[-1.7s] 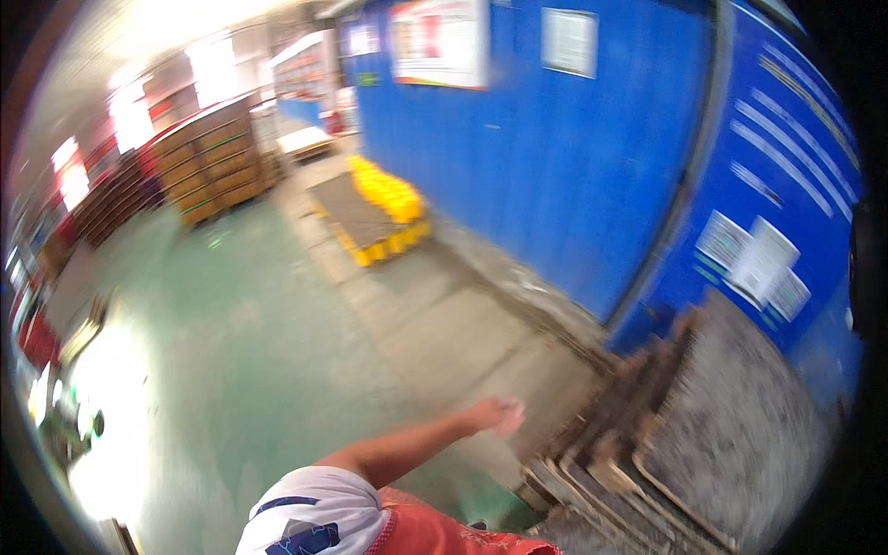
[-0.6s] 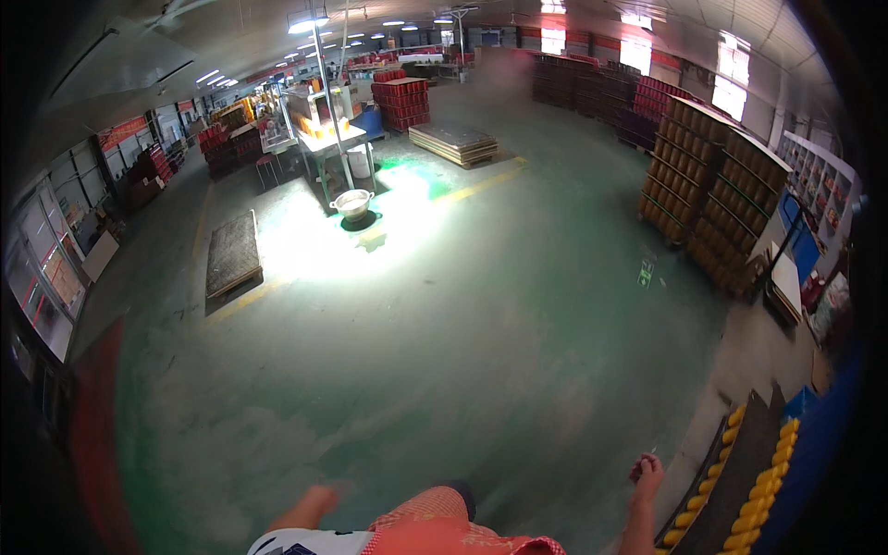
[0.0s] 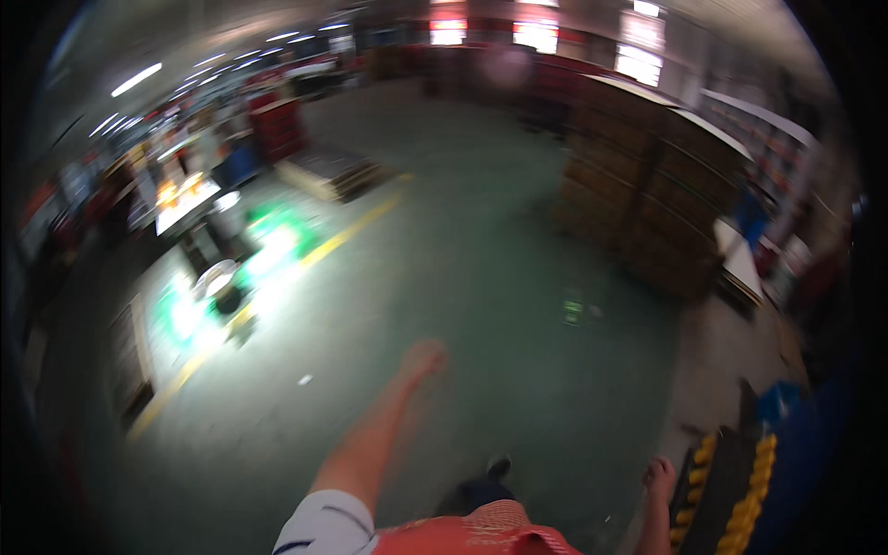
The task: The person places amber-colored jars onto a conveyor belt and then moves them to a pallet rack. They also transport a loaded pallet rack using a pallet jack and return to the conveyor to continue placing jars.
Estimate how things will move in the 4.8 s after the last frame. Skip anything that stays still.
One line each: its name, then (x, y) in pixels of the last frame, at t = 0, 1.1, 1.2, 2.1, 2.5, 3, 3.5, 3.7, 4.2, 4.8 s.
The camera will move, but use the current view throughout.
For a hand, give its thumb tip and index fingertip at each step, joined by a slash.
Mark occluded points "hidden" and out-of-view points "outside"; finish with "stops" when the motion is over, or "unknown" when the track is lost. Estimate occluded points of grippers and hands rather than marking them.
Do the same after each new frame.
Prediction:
white board with chipped corner: (710, 132) (710, 132) (710, 132) (699, 132) (703, 119) (673, 90) (626, 77) (623, 83) (611, 84) (606, 83)
left hand: (438, 349)/(442, 351) (615, 80)/(616, 83) (637, 80)/(636, 82) (673, 103)/(662, 103) (673, 87)/(661, 85) (637, 65)/(628, 66) (579, 47)/(573, 51) (578, 54)/(572, 59) (572, 61)/(569, 63) (574, 62)/(576, 71)
right hand: (654, 463)/(653, 460) (712, 141)/(713, 141) (723, 138)/(726, 139) (746, 153)/(745, 159) (747, 150)/(745, 154) (715, 114)/(714, 119) (655, 81)/(656, 85) (651, 85)/(651, 88) (641, 83)/(644, 88) (596, 69)/(602, 76)

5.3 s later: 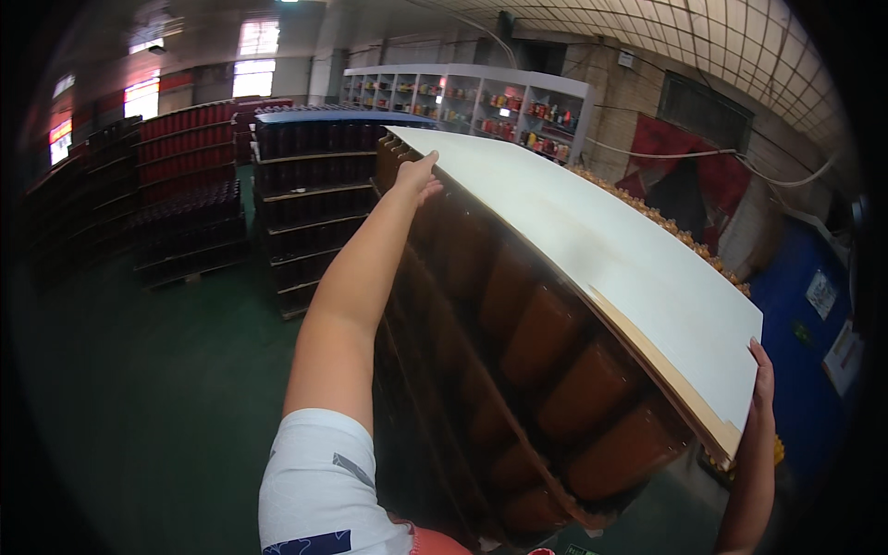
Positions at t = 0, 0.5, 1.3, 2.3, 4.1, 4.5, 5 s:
white board with chipped corner: (590, 236) (563, 219) (606, 217) (791, 401) (744, 341) (711, 300) (652, 253)
left hand: (437, 151)/(424, 165) (442, 148)/(443, 154) (466, 131)/(477, 130) unknown
right hand: (754, 335)/(736, 334) (754, 336)/(738, 340) (783, 332)/(772, 328) unknown

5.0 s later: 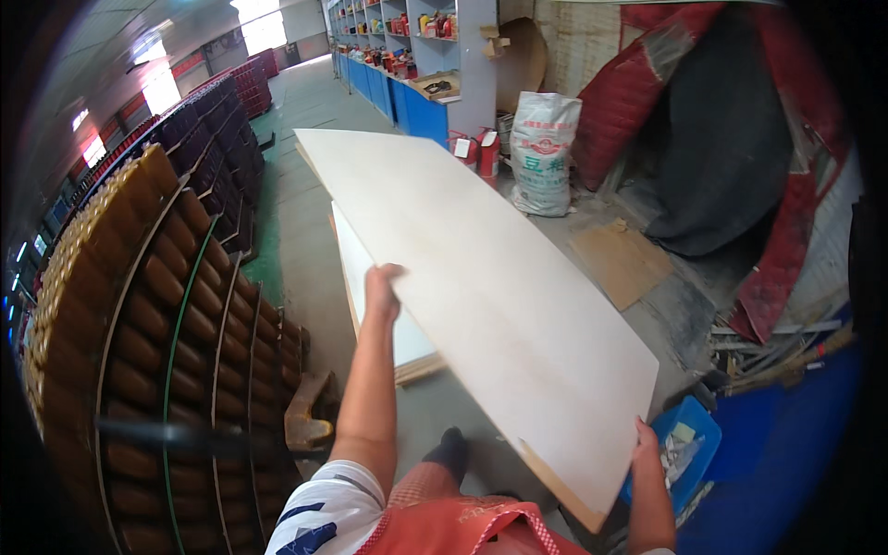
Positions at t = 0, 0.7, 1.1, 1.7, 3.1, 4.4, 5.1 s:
white board with chipped corner: (486, 291) (384, 154) (374, 158) (343, 140) stops
pallet jack with black handle: (264, 437) (264, 437) (264, 437) (264, 437) (256, 448) (280, 368) (282, 365)
left hand: (389, 275)/(393, 265) (389, 364)/(392, 371) (354, 325)/(355, 333) (439, 443)/(443, 445) (100, 434)/(103, 426) (162, 422)/(172, 433) (176, 420)/(189, 430)
right hand: (633, 412)/(624, 411) (474, 339)/(478, 341) (433, 309)/(438, 313) (392, 315)/(389, 323) (212, 451)/(197, 429) (227, 213)/(223, 202) (225, 217)/(220, 204)

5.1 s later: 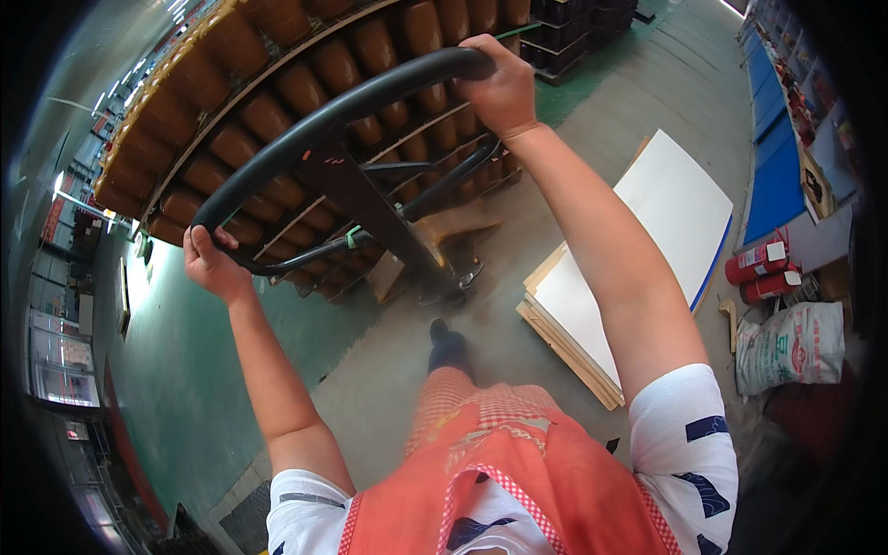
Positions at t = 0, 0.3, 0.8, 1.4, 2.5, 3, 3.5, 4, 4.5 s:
pallet jack with black handle: (382, 222) (388, 223) (389, 217) (392, 218) (401, 233) (396, 237) (395, 236) (313, 243) (238, 290)
pallet rack of amber jars with green shelf: (305, 139) (305, 139) (311, 167) (304, 176) (202, 168) (207, 113) (232, 44) (161, 115) (153, 153)
left hand: (194, 226)/(210, 226) (195, 228)/(210, 229) (202, 223)/(216, 220) (199, 229)/(214, 227) (187, 256)/(194, 253) (176, 237)/(196, 241) (234, 267)/(238, 232) (181, 234)/(197, 206) (158, 295)/(163, 278)
right hand: (455, 70)/(461, 50) (461, 70)/(466, 53) (462, 67)/(471, 48) (451, 57)/(459, 44) (446, 80)/(446, 55) (442, 60)/(435, 42) (467, 72)/(476, 50) (384, 130)/(377, 149) (246, 372)/(249, 374)

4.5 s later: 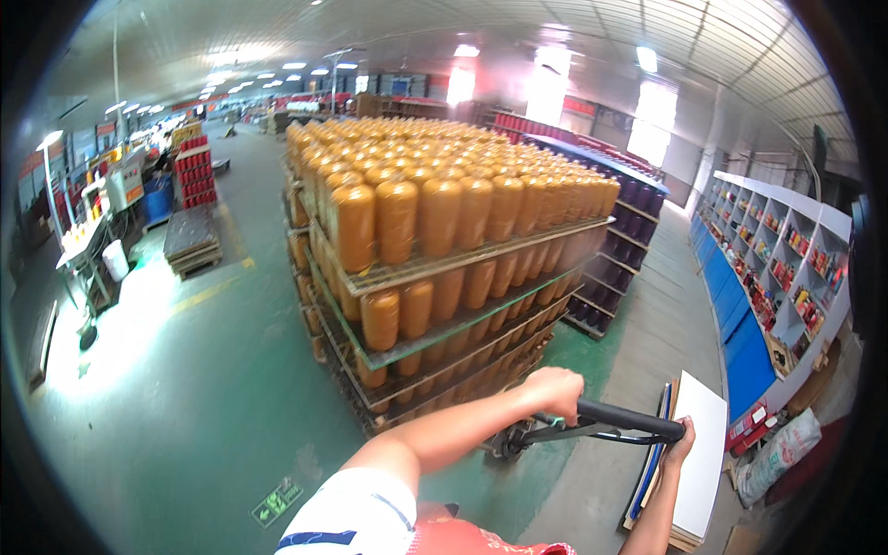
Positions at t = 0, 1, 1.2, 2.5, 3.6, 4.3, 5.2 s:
pallet jack with black handle: (548, 434) (456, 478) (418, 477) (160, 492) (56, 385) hidden hidden
pallet rack of amber jars with green shelf: (451, 264) (364, 272) (351, 271) (204, 284) (80, 279) (39, 282) (29, 273)
left hand: (567, 422)/(566, 405) (416, 461)/(435, 444) (371, 454)/(389, 440) (119, 443)/(128, 445) (45, 356)/(48, 354) unknown
right hand: (689, 416)/(681, 425) (624, 543)/(610, 542) outside unknown

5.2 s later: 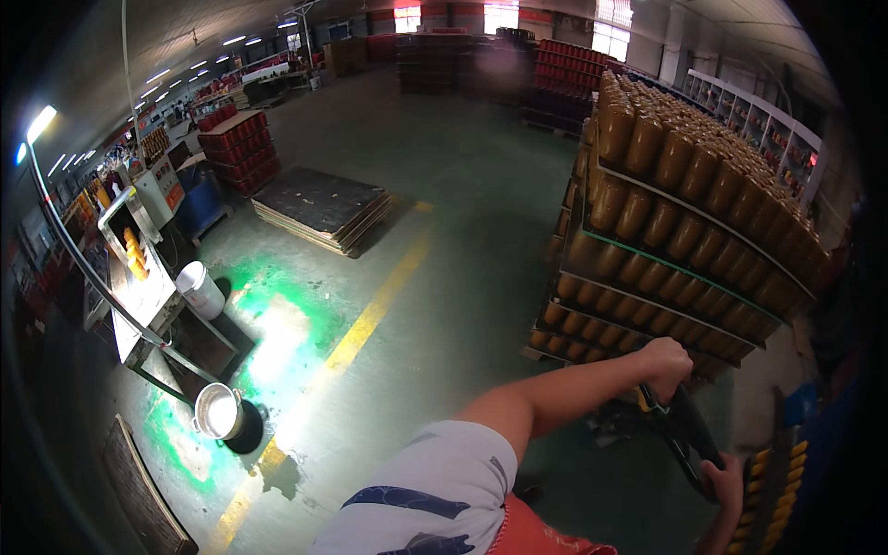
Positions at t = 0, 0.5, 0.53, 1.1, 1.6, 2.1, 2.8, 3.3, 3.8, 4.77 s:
pallet jack with black handle: (652, 416) (589, 474) (587, 483) outside outside outside hidden hidden hidden hidden
pallet rack of amber jars with green shelf: (673, 243) (645, 273) (645, 282) (617, 436) (433, 505) outside hidden hidden hidden hidden
left hand: (659, 397)/(670, 382) (590, 443)/(606, 424) (585, 450)/(601, 432) (503, 548)/(518, 539) outside outside unknown
right hand: (706, 465)/(710, 472) (641, 520)/(646, 529) (637, 526)/(643, 535) outside outside unknown

